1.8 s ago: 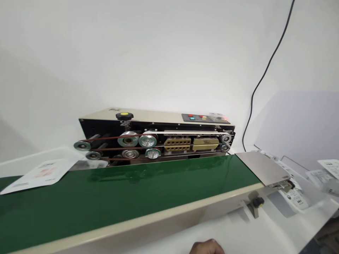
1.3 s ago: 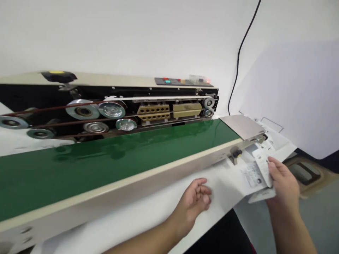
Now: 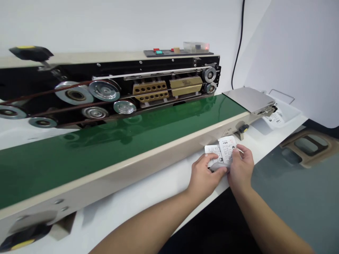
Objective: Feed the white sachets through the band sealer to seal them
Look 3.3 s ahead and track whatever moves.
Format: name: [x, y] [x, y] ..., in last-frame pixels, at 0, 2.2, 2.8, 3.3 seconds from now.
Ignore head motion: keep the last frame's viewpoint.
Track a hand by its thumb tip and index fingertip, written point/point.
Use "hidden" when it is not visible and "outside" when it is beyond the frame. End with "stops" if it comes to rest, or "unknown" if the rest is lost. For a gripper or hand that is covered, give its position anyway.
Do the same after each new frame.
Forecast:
white printed sachet: [228, 150] [208, 78] [183, 86] [183, 86]
white printed sachet: [213, 155] hidden [217, 163] [222, 168]
white printed sachet: [218, 167] hidden hidden [222, 185]
right hand: [235, 148]/[236, 146] [224, 86]/[226, 80] [225, 91]/[229, 85] [223, 167]/[227, 166]

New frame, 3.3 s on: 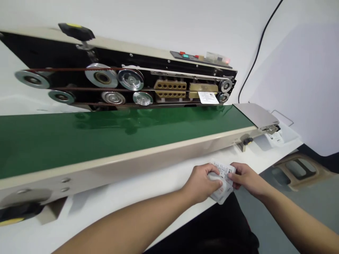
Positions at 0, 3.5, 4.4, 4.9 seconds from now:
white printed sachet: [224, 176] [228, 97] [210, 98] [210, 98]
white printed sachet: [221, 193] hidden [215, 175] [215, 178]
left hand: [220, 183]/[218, 177] [221, 181]/[218, 180] [215, 184]/[216, 173] [212, 182]/[210, 175]
right hand: [225, 175]/[227, 175] [233, 99]/[233, 99] [253, 139]/[259, 128] unknown

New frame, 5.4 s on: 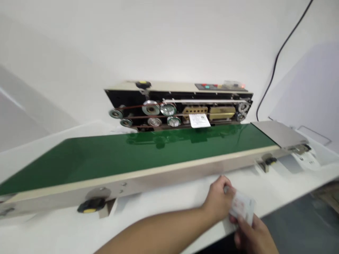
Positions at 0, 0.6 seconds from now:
white printed sachet: [242, 208] [247, 196]
left hand: [231, 190]/[229, 190] [240, 191]/[232, 192]

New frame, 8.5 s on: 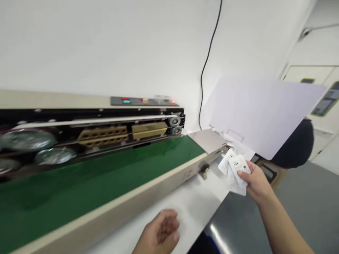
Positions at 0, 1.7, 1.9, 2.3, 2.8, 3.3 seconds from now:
white printed sachet: [240, 169] [204, 136] [196, 126] [188, 127] [179, 129] [171, 131]
white printed sachet: [228, 164] [175, 228] [178, 223] [178, 216] [175, 219] [175, 224]
white printed sachet: [237, 184] [174, 208] [176, 207] [180, 202] [180, 204] [180, 206]
left hand: [181, 226]/[178, 213] [176, 237]/[177, 216] [176, 237]/[176, 216] [182, 232]/[177, 216] [182, 236]/[179, 216] [180, 235]/[178, 216]
right hand: [235, 169]/[234, 161] [208, 137]/[207, 134] [201, 128]/[200, 126] unknown

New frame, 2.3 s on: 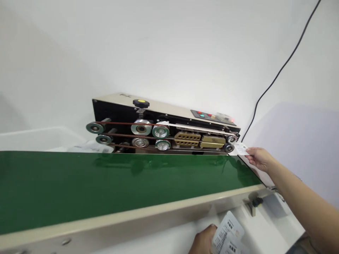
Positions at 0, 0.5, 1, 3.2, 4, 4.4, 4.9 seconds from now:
white printed sachet: [247, 151] [237, 149] [231, 150] [172, 147] stops
white printed sachet: [233, 246] [233, 249] outside hidden [238, 150] [232, 150] [224, 147]
white printed sachet: [228, 229] [229, 232] [230, 234] outside outside outside outside
left hand: outside/[223, 245] outside/[227, 247] outside/[227, 246] outside/[228, 253] outside/[230, 252] outside/[229, 252] outside/[227, 243]

